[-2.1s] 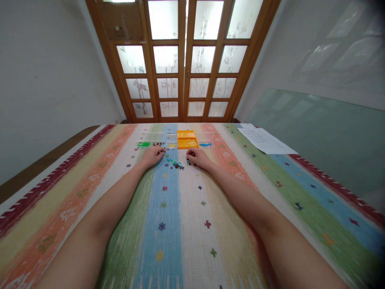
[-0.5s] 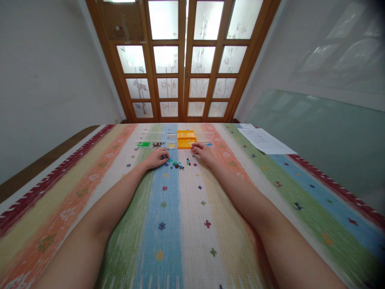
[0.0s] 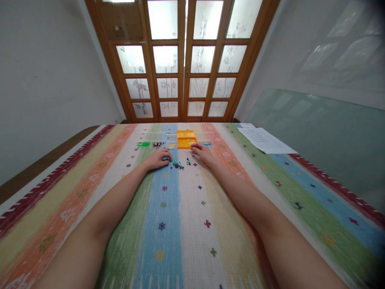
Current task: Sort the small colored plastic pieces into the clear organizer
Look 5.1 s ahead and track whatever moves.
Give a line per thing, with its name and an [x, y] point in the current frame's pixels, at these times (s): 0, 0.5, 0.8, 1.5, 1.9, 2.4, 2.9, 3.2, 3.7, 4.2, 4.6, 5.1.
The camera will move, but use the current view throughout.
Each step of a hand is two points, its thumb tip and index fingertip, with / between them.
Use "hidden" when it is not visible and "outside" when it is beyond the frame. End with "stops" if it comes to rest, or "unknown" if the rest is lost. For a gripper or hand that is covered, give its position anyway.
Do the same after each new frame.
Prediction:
small green plastic piece: [169, 161] [167, 153] [153, 146] [144, 141] hidden hidden hidden hidden hidden hidden hidden hidden
small brown plastic piece: hidden hidden hidden hidden hidden [171, 167] [172, 167] [170, 160] [160, 147] [157, 143] hidden hidden
left hand: [169, 162]/[171, 162] [167, 154]/[168, 154] [153, 147]/[154, 146] [145, 143]/[145, 140] [169, 159]/[169, 160] [169, 169]/[171, 169] [171, 169]/[172, 169] [170, 163]/[170, 161] [161, 149]/[161, 148] [157, 146]/[157, 144] [158, 148]/[160, 146] [164, 152]/[166, 153]
right hand: [192, 149]/[191, 147] [192, 149]/[190, 148] [192, 149]/[190, 148] [192, 150]/[190, 150] [192, 150]/[190, 150] [192, 150]/[190, 150] [192, 150]/[190, 151] [192, 150]/[189, 151] [192, 150]/[189, 150] [192, 150]/[190, 151] [191, 151]/[189, 151] [191, 159]/[191, 161]

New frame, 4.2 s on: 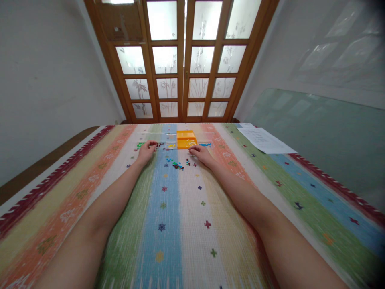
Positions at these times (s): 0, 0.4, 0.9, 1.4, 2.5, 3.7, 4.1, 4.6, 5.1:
small blue plastic piece: hidden hidden hidden hidden [189, 158] [202, 143] hidden hidden hidden
left hand: [156, 146]/[157, 144] [157, 149]/[160, 146] [163, 153]/[166, 153] [165, 155]/[167, 156] [165, 155]/[167, 156] [166, 158]/[168, 158] stops
right hand: [191, 151]/[189, 151] [191, 151]/[189, 151] [191, 160]/[191, 161] [189, 162]/[187, 161] [190, 158]/[191, 159] [203, 144]/[201, 144] [194, 159]/[193, 159] [193, 158]/[192, 158] [195, 150]/[193, 149]

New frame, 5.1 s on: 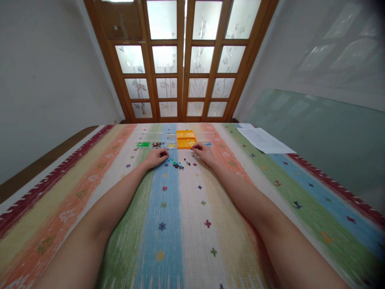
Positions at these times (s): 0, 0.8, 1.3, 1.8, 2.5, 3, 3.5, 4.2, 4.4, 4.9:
small brown plastic piece: hidden hidden hidden hidden [173, 160] [167, 152] [159, 145] [157, 144] hidden hidden
small blue plastic piece: hidden hidden hidden hidden [186, 160] [195, 147] [196, 145] [197, 144] [201, 142] hidden
left hand: [167, 157]/[169, 157] [175, 160]/[176, 161] [183, 164]/[188, 162] [175, 159]/[176, 161] [173, 161]/[175, 162] [167, 154]/[168, 154] [159, 148]/[160, 147] [156, 147]/[155, 140] [158, 149]/[161, 144] [172, 157]/[176, 156]
right hand: [195, 150]/[193, 149] [190, 155]/[187, 155] [190, 154]/[188, 155] [190, 155]/[188, 156] [187, 161]/[187, 162] [196, 148]/[196, 148] [197, 147]/[196, 147] [199, 146]/[197, 145] [203, 143]/[201, 142] [203, 143]/[203, 141]

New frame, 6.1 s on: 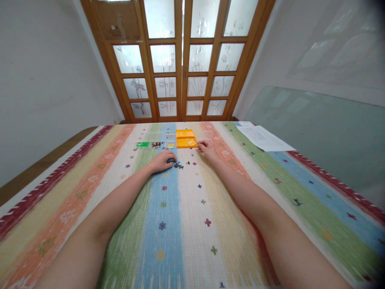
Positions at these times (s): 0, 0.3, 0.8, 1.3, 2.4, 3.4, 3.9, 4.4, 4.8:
small green plastic piece: hidden [174, 160] [172, 154] [158, 145] [143, 142] hidden hidden hidden hidden
small blue plastic piece: hidden hidden hidden hidden hidden [184, 155] [208, 141] hidden hidden
small green plastic piece: hidden hidden hidden hidden hidden hidden [170, 162] [162, 149] [152, 144]
left hand: [173, 163]/[177, 163] [172, 161]/[176, 162] [171, 157]/[172, 156] [158, 149]/[159, 146] [145, 144]/[144, 140] [168, 158]/[169, 158] [169, 164]/[170, 163] [164, 152]/[162, 151] [153, 145]/[152, 146]
right hand: [199, 144]/[197, 144] [198, 145]/[197, 145] [197, 146]/[196, 146] [196, 147]/[195, 147] [187, 163]/[187, 162] [187, 155]/[185, 155] [208, 141]/[208, 142] [200, 145]/[199, 145] [193, 149]/[192, 150]

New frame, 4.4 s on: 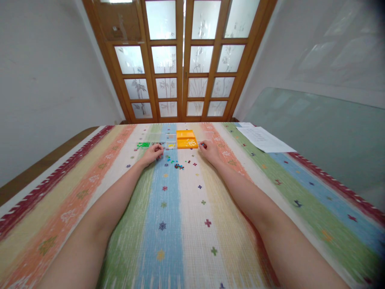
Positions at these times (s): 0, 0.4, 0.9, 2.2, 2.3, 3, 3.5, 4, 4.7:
small green plastic piece: [162, 149] [153, 145] hidden hidden hidden hidden hidden hidden hidden
left hand: [164, 152]/[163, 152] [154, 145]/[153, 146] [156, 145]/[155, 142] [152, 146]/[152, 145] [148, 145]/[147, 143] [149, 146]/[150, 144] [163, 152]/[166, 152] [167, 155]/[169, 156] [172, 163]/[173, 162]
right hand: [200, 146]/[200, 146] [194, 150]/[193, 150] [190, 153]/[188, 154] [190, 154]/[189, 156] [190, 154]/[189, 156] [183, 159]/[180, 159] [181, 164]/[179, 164] [192, 151]/[190, 151] [183, 161]/[181, 161]

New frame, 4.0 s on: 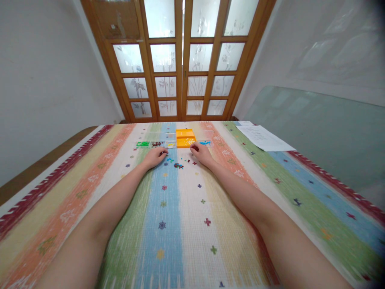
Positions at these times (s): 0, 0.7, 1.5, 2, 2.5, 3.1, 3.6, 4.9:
small blue plastic piece: hidden hidden [184, 157] [203, 141] [206, 141] hidden hidden hidden
left hand: [167, 155]/[169, 155] [171, 163]/[172, 162] [172, 161]/[173, 161] [171, 162]/[172, 162] [171, 163]/[172, 162] [171, 159]/[172, 159] [161, 149]/[161, 148] [172, 164]/[173, 163]
right hand: [191, 150]/[190, 150] [183, 160]/[181, 160] [185, 158]/[185, 158] [203, 140]/[203, 142] [208, 140]/[206, 139] [203, 144]/[200, 143] [201, 145]/[198, 144] [198, 147]/[195, 147]

